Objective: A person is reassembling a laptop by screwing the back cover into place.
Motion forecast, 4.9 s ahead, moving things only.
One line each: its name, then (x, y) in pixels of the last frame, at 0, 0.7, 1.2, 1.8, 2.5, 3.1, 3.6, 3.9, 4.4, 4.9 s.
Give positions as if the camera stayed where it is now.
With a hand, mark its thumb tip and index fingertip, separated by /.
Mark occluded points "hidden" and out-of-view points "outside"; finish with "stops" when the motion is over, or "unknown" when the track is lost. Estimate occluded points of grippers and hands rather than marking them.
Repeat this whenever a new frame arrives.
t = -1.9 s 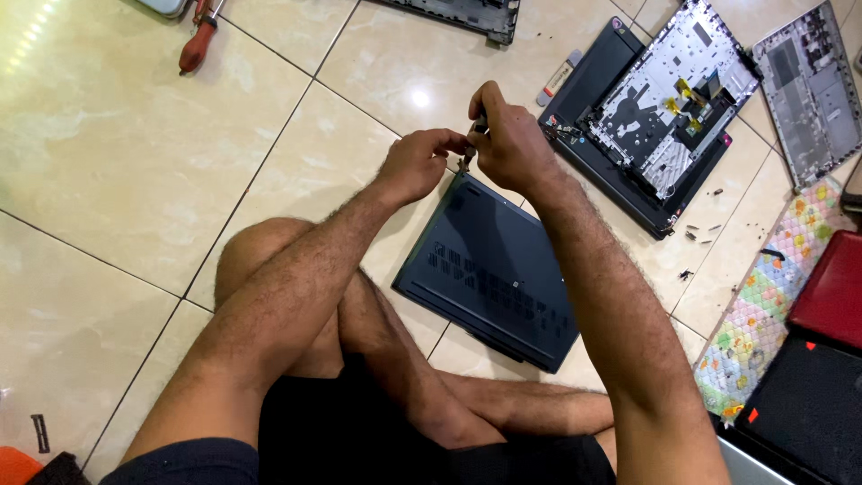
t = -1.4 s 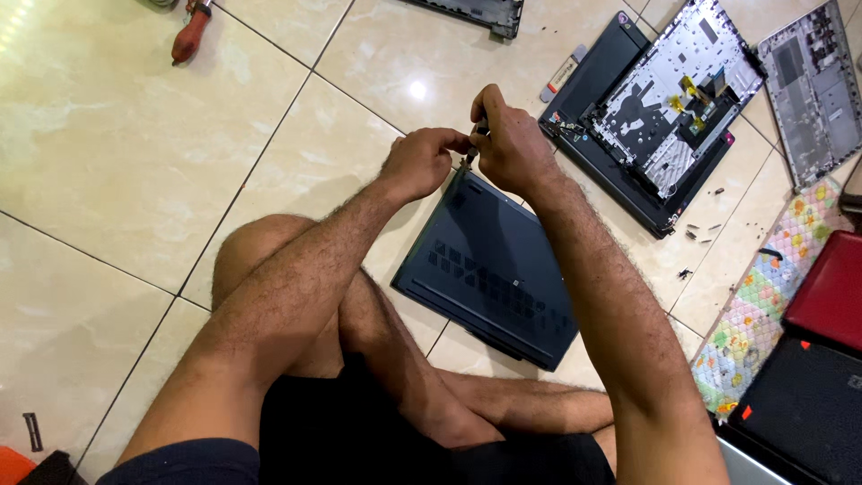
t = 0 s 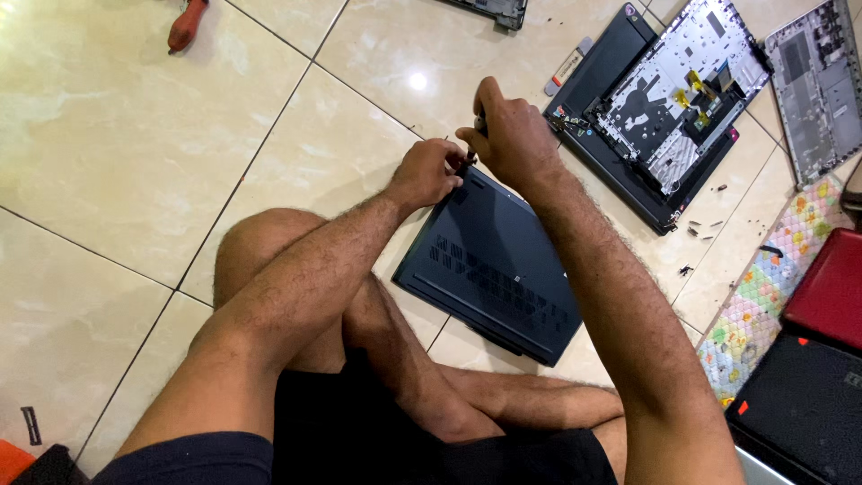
black and silver precision screwdriver: (478, 132) (471, 144) (474, 150) (474, 152) (477, 156) (480, 159) (627, 301) (602, 324) (608, 323) (600, 325)
left hand: (464, 183)/(467, 164) (461, 190)/(451, 184) (458, 202)/(447, 191) (398, 137)/(407, 144) (395, 131)/(408, 132) (409, 128)/(416, 118) (541, 245)/(529, 240) (558, 314)/(559, 311) (548, 300)/(549, 296) (533, 297)/(529, 296)
right hand: (464, 132)/(483, 113) (475, 143)/(461, 109) (473, 135)/(478, 129) (488, 145)/(454, 107) (475, 148)/(469, 126) (481, 160)/(487, 132) (624, 301)/(647, 297) (610, 326)/(641, 329) (618, 325)/(646, 328) (599, 322)/(624, 324)

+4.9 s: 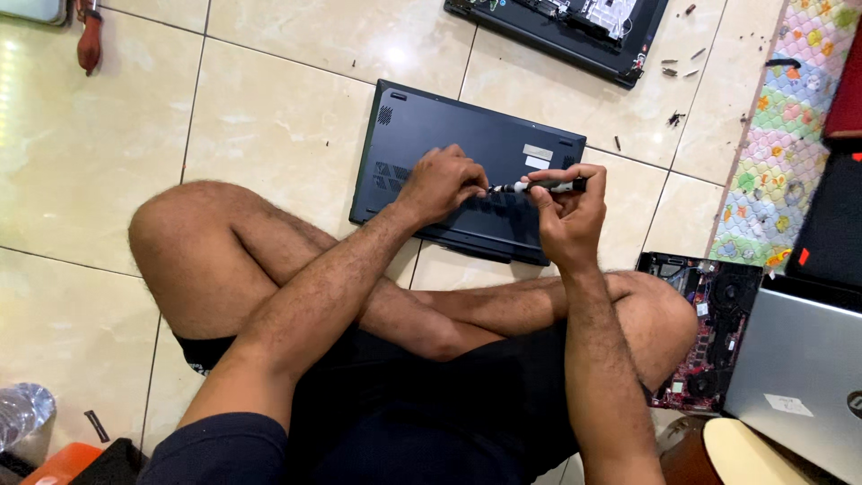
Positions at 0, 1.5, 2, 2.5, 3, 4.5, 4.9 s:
dark blue-gray laptop: (466, 174) (465, 168) (467, 155) (471, 167) stops
black and silver precision screwdriver: (539, 186) (497, 178) (493, 161) (496, 163) (493, 169) (545, 210) (540, 224)
left hand: (483, 191)/(479, 191) (486, 214)/(479, 148) (490, 196)/(481, 131) (380, 74)/(387, 69) (354, 69)/(354, 69) (469, 202)/(474, 203) (484, 225)/(484, 218)
right hand: (537, 183)/(563, 175) (497, 184)/(491, 144) (500, 163)/(488, 127) (498, 153)/(509, 144) (496, 156)/(502, 140) (548, 199)/(565, 197) (551, 218)/(567, 216)

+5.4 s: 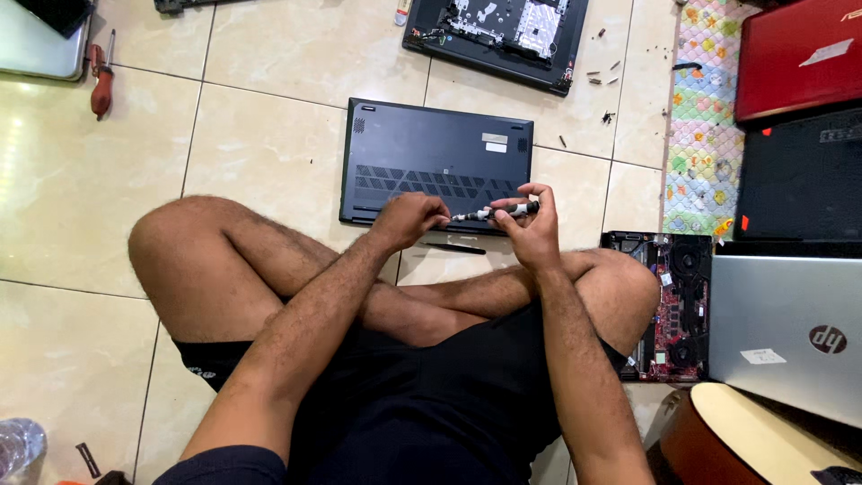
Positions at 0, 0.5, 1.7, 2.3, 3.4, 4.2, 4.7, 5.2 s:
black and silver precision screwdriver: (496, 212) (475, 214) (453, 221) (457, 222) hidden (558, 192) (556, 205) (556, 205)
left hand: (449, 217)/(446, 218) (443, 226)/(448, 221) (439, 228)/(448, 224) (452, 241)/(456, 210) (443, 231)/(446, 209) (452, 205)/(445, 167) (393, 155)/(368, 121) (387, 150)/(343, 127)
right hand: (496, 211)/(522, 189) (482, 213)/(495, 215) (463, 219)/(464, 230) (446, 222)/(473, 222) (456, 213)/(460, 215) (550, 218)/(555, 201) (467, 164)/(485, 132) (492, 150)/(537, 117)

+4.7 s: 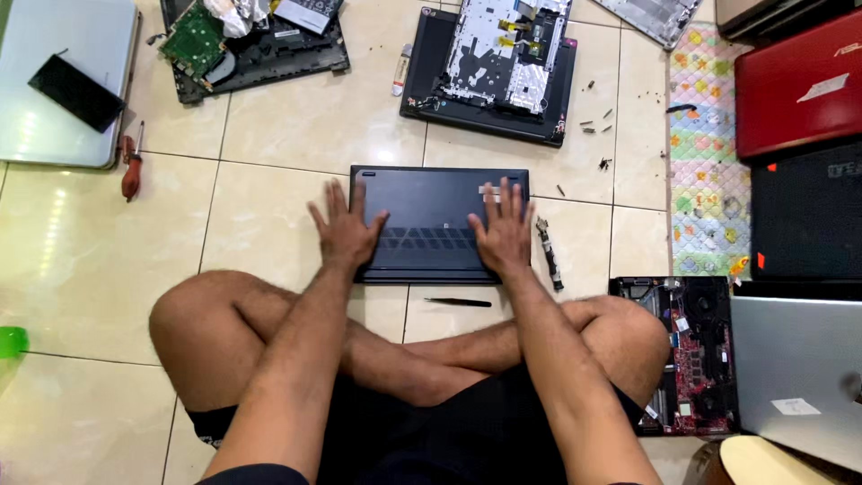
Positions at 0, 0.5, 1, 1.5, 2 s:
dark blue-gray laptop: (439, 225) (443, 228) (435, 187) (429, 188) (429, 198)
left hand: (392, 214)/(368, 183) (388, 207)/(346, 188) (290, 172)/(312, 149) (345, 214)/(336, 179) (373, 224)/(341, 199)
right hand: (464, 218)/(480, 186) (489, 200)/(531, 166) (590, 159)/(562, 151) (503, 231)/(517, 203) (467, 225)/(520, 211)

